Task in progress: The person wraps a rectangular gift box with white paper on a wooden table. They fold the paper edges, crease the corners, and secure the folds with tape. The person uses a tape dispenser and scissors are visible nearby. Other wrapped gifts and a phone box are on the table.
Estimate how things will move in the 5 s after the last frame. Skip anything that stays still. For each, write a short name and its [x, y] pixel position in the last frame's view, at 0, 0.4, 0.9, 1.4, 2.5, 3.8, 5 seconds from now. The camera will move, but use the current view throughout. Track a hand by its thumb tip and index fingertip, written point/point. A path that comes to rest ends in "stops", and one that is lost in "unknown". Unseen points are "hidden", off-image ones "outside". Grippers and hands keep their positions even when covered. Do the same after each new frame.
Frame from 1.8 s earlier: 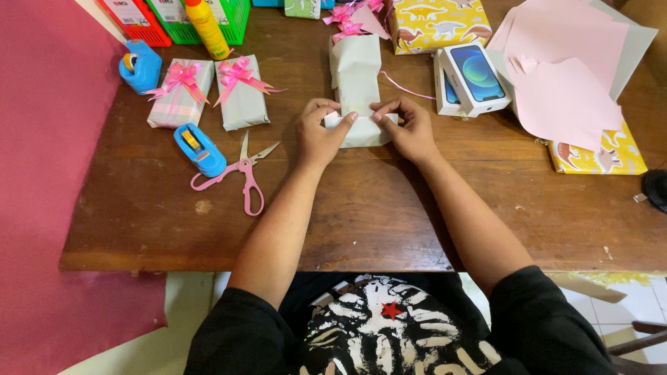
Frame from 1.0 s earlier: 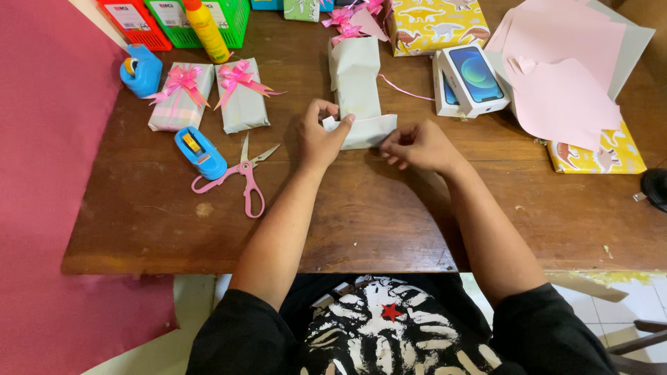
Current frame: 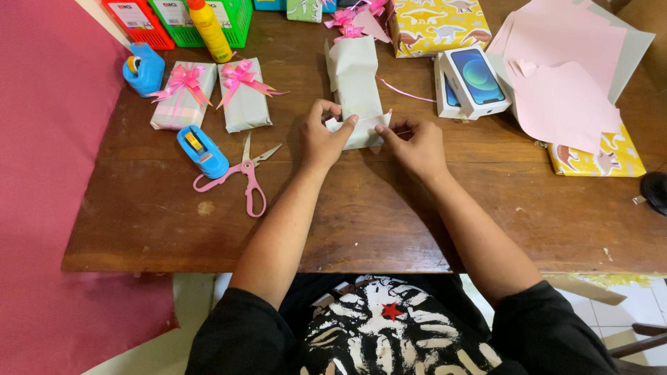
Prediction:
left hand: [355, 118]/[338, 114] [354, 118]/[338, 118] [354, 117]/[341, 120] [355, 121]/[341, 124] [352, 124]/[337, 122] [328, 112]/[322, 111] [330, 144]/[338, 128]
right hand: [380, 130]/[389, 132] [384, 121]/[391, 123] [388, 132]/[390, 124] [391, 119]/[394, 127] [373, 124]/[378, 116] [356, 151]/[353, 129] [357, 151]/[348, 128]

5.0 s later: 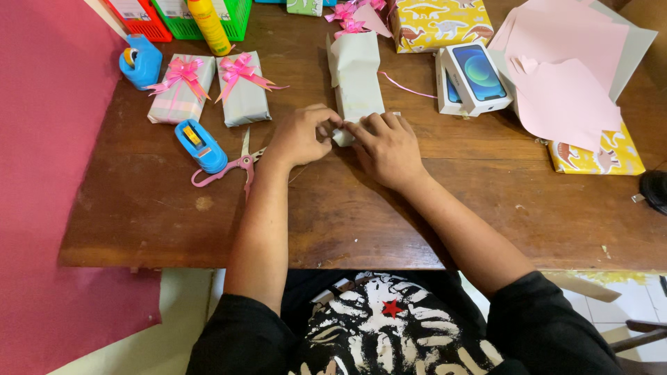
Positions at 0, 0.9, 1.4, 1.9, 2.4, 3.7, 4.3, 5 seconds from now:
left hand: [329, 140]/[338, 125] [339, 137]/[336, 129] [337, 123]/[330, 130] stops

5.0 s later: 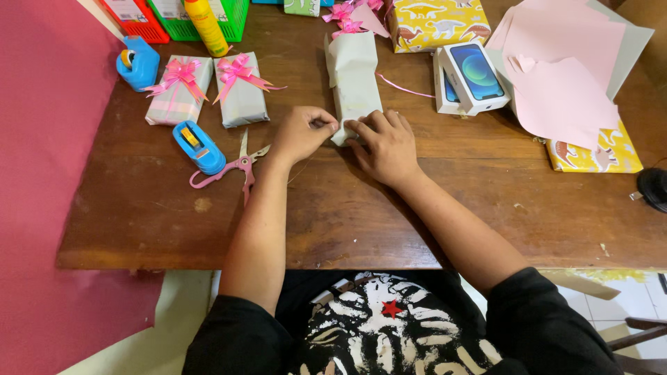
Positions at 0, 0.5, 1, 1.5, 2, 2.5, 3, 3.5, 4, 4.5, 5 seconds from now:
left hand: [336, 125]/[335, 124] [335, 139]/[337, 129] [337, 145]/[333, 131] [336, 130]/[335, 126] [338, 127]/[331, 126] [337, 127]/[335, 124] [338, 138]/[335, 129] [336, 137]/[332, 131] [332, 134]/[323, 130] [332, 124]/[320, 120] [249, 144]/[238, 145]
right hand: [351, 143]/[348, 124] [350, 142]/[341, 119] [347, 145]/[341, 124] [349, 142]/[343, 122] [351, 141]/[354, 117] [353, 140]/[351, 123] [353, 141]/[343, 123] [348, 145]/[341, 124] [345, 144]/[340, 123] [345, 147]/[340, 129] [333, 143]/[329, 125]

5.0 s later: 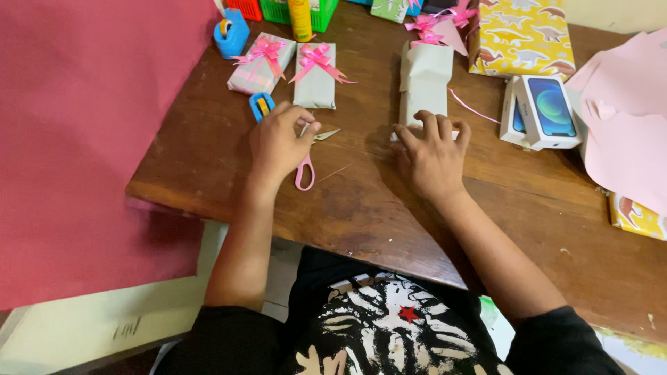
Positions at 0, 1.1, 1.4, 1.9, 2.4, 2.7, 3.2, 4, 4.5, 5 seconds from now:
blue tape dispenser: [265, 115] [275, 122] [286, 118] [281, 118] [284, 115] [286, 113] [288, 112] stops
strip of clear tape: hidden hidden hidden [286, 128] [290, 140] [293, 140] [294, 142] [316, 149] [390, 144] [414, 143]
left hand: [317, 127]/[307, 126] [280, 119]/[280, 126] [290, 119]/[284, 123] [288, 132]/[284, 137] [293, 147]/[288, 153] [296, 145]/[291, 148] [298, 146]/[293, 150] [318, 151]/[307, 148] [387, 150]/[377, 143] [410, 149]/[390, 136]
right hand: [395, 144]/[397, 126] [285, 140]/[281, 112] [296, 138]/[289, 114] [293, 135]/[282, 116] [289, 133]/[285, 118] [290, 135]/[281, 116] [292, 136]/[280, 115] [319, 114]/[309, 116] [393, 140]/[390, 145] [417, 138]/[417, 137]

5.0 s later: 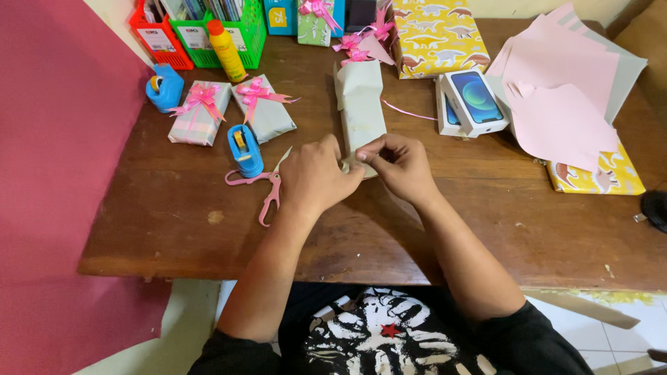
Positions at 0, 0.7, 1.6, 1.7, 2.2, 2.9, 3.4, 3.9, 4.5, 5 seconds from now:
box half-wrapped in white paper: [363, 118] [363, 118] [354, 117] [354, 117] [355, 116] [356, 115] [355, 115] [344, 117] [329, 116] [328, 115]
strip of clear tape: [360, 159] [370, 136] [362, 145] [363, 145] [368, 140] [369, 139] [368, 139] [359, 142] [341, 144] [341, 142]
left hand: [356, 166]/[335, 158] [365, 139]/[362, 140] [361, 158]/[356, 131] [364, 154]/[356, 129] [362, 152]/[361, 145] [360, 153]/[358, 149] [362, 155]/[361, 152] [350, 155]/[353, 144] [341, 165]/[336, 156] [338, 164]/[338, 160]
right hand: [361, 154]/[361, 153] [379, 134]/[373, 124] [366, 151]/[371, 140] [368, 149]/[368, 140] [369, 145]/[370, 138] [372, 145]/[369, 138] [369, 146]/[366, 139] [359, 146]/[356, 141] [345, 146]/[343, 141] [347, 145]/[345, 137]

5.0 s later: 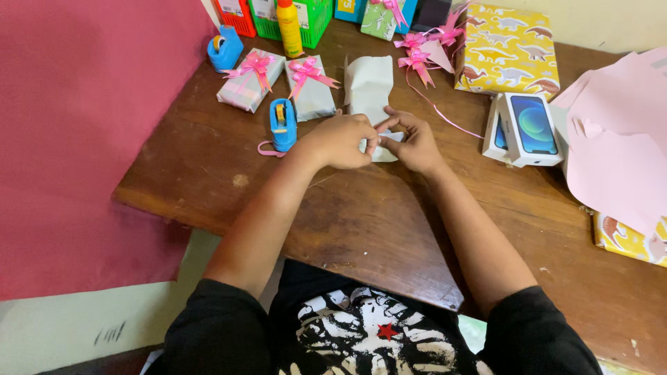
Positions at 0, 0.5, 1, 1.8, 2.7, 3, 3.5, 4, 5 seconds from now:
strip of clear tape: [374, 139] [375, 137] [370, 134] [370, 135] [368, 129] [368, 127] [364, 123] [369, 124] [373, 127]
left hand: [365, 159]/[366, 155] [367, 149]/[366, 149] [366, 139]/[364, 142] [358, 141]/[365, 141] [362, 126]/[359, 124] [366, 122]/[359, 118] [366, 120]/[355, 116] [370, 122]/[357, 117] [368, 146]/[361, 120]
right hand: [379, 142]/[380, 134] [376, 143]/[373, 135] [383, 142]/[370, 138] [375, 142]/[366, 137] [370, 137]/[372, 138] [371, 132]/[369, 134] [377, 164]/[366, 134] [376, 153]/[382, 143] [382, 134]/[381, 128]

